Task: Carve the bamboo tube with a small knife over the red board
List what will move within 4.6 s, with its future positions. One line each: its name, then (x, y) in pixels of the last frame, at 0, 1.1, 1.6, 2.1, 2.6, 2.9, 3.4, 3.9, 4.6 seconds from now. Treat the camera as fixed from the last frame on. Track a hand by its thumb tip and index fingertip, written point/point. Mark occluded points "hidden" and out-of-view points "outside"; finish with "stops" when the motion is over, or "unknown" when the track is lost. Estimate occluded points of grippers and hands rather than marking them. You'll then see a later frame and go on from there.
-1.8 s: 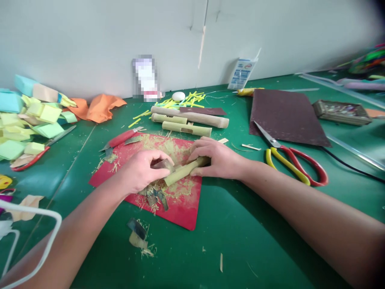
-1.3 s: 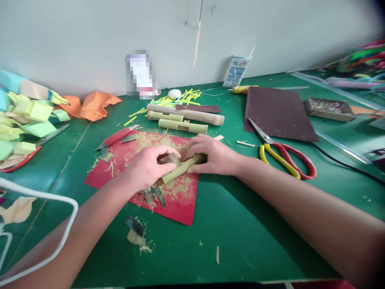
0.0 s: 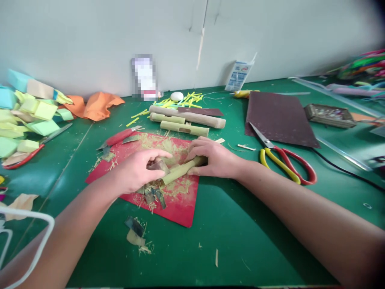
notched green bamboo tube: (182, 170) (178, 163) (182, 165) (184, 167) (185, 165) (185, 167) (184, 168) (183, 168) (183, 165)
small dark blade: (159, 165) (152, 165) (156, 170) (160, 176) (162, 168) (161, 169) (158, 174) (154, 175) hidden
left hand: (170, 170)/(176, 156) (161, 165)/(166, 164) (162, 168)/(172, 168) (167, 171)/(175, 170) (170, 168)/(176, 168) (169, 170)/(175, 172) (168, 172)/(174, 173) (168, 171)/(175, 171) (170, 171)/(178, 172)
right hand: (189, 173)/(187, 163) (183, 167)/(177, 159) (182, 172)/(178, 160) (183, 174)/(181, 164) stops

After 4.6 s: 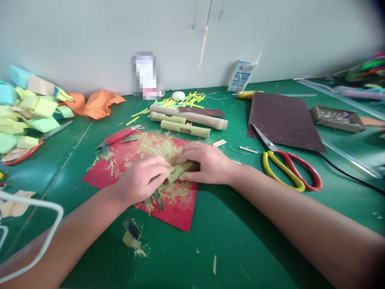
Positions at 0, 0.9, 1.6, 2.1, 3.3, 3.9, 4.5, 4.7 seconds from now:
left hand: (168, 174)/(176, 175) (167, 175)/(174, 177) (168, 175)/(175, 177) (163, 178)/(172, 177) (163, 181)/(173, 180) (165, 178)/(173, 178) stops

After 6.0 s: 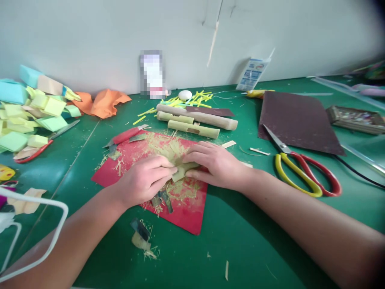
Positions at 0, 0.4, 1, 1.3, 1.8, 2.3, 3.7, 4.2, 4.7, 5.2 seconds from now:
notched green bamboo tube: (185, 169) (185, 167) (186, 168) (186, 168) (187, 166) (185, 165) (185, 164) (191, 163) (186, 166) (186, 166)
left hand: (170, 174)/(180, 170) (175, 174)/(184, 174) (169, 179)/(180, 178) (173, 175)/(181, 177) (174, 174)/(180, 175) (172, 173)/(181, 173) (176, 173)/(185, 171) (179, 171)/(187, 168) (167, 180)/(179, 175) (167, 181)/(178, 176)
right hand: (187, 173)/(183, 164) (188, 172)/(182, 164) (189, 174)/(183, 164) (188, 174)/(181, 163) (187, 172)/(180, 161) (187, 172)/(187, 162) (190, 169)/(182, 160) (190, 168)/(182, 159) (192, 169)/(183, 161) (194, 169)/(185, 161)

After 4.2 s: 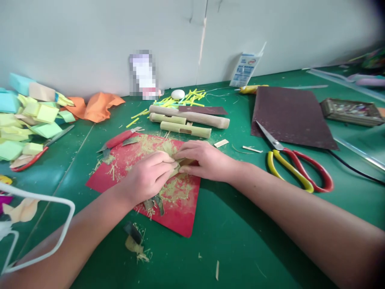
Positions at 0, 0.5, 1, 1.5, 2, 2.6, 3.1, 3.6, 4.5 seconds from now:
left hand: (168, 174)/(177, 171) (156, 183)/(168, 178) (157, 184)/(167, 179) (159, 178)/(168, 173) (158, 178)/(168, 170) (164, 172)/(173, 168) (165, 178)/(173, 173) (168, 176)/(179, 168) (161, 179)/(169, 177)

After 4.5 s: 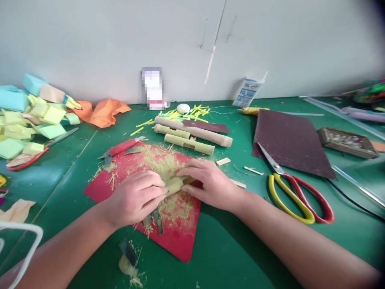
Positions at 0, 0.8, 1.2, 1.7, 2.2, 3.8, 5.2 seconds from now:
notched green bamboo tube: (177, 184) (180, 182) (180, 182) (179, 182) (179, 182) (178, 183) (189, 177)
left hand: (163, 194)/(172, 193) (167, 192)/(177, 191) (167, 191)/(176, 191) (167, 192)/(176, 190) (166, 190)/(175, 189) (162, 194)/(172, 192) (168, 189)/(177, 184)

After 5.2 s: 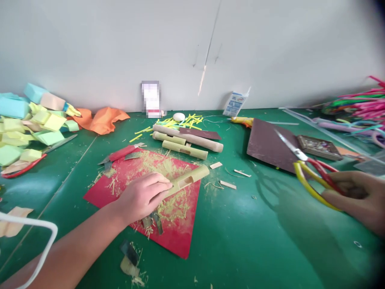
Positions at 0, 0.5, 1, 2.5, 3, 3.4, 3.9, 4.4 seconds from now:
notched green bamboo tube: (185, 180) (186, 180) (186, 179) (185, 183) (179, 188) (178, 188) (178, 190) (181, 189)

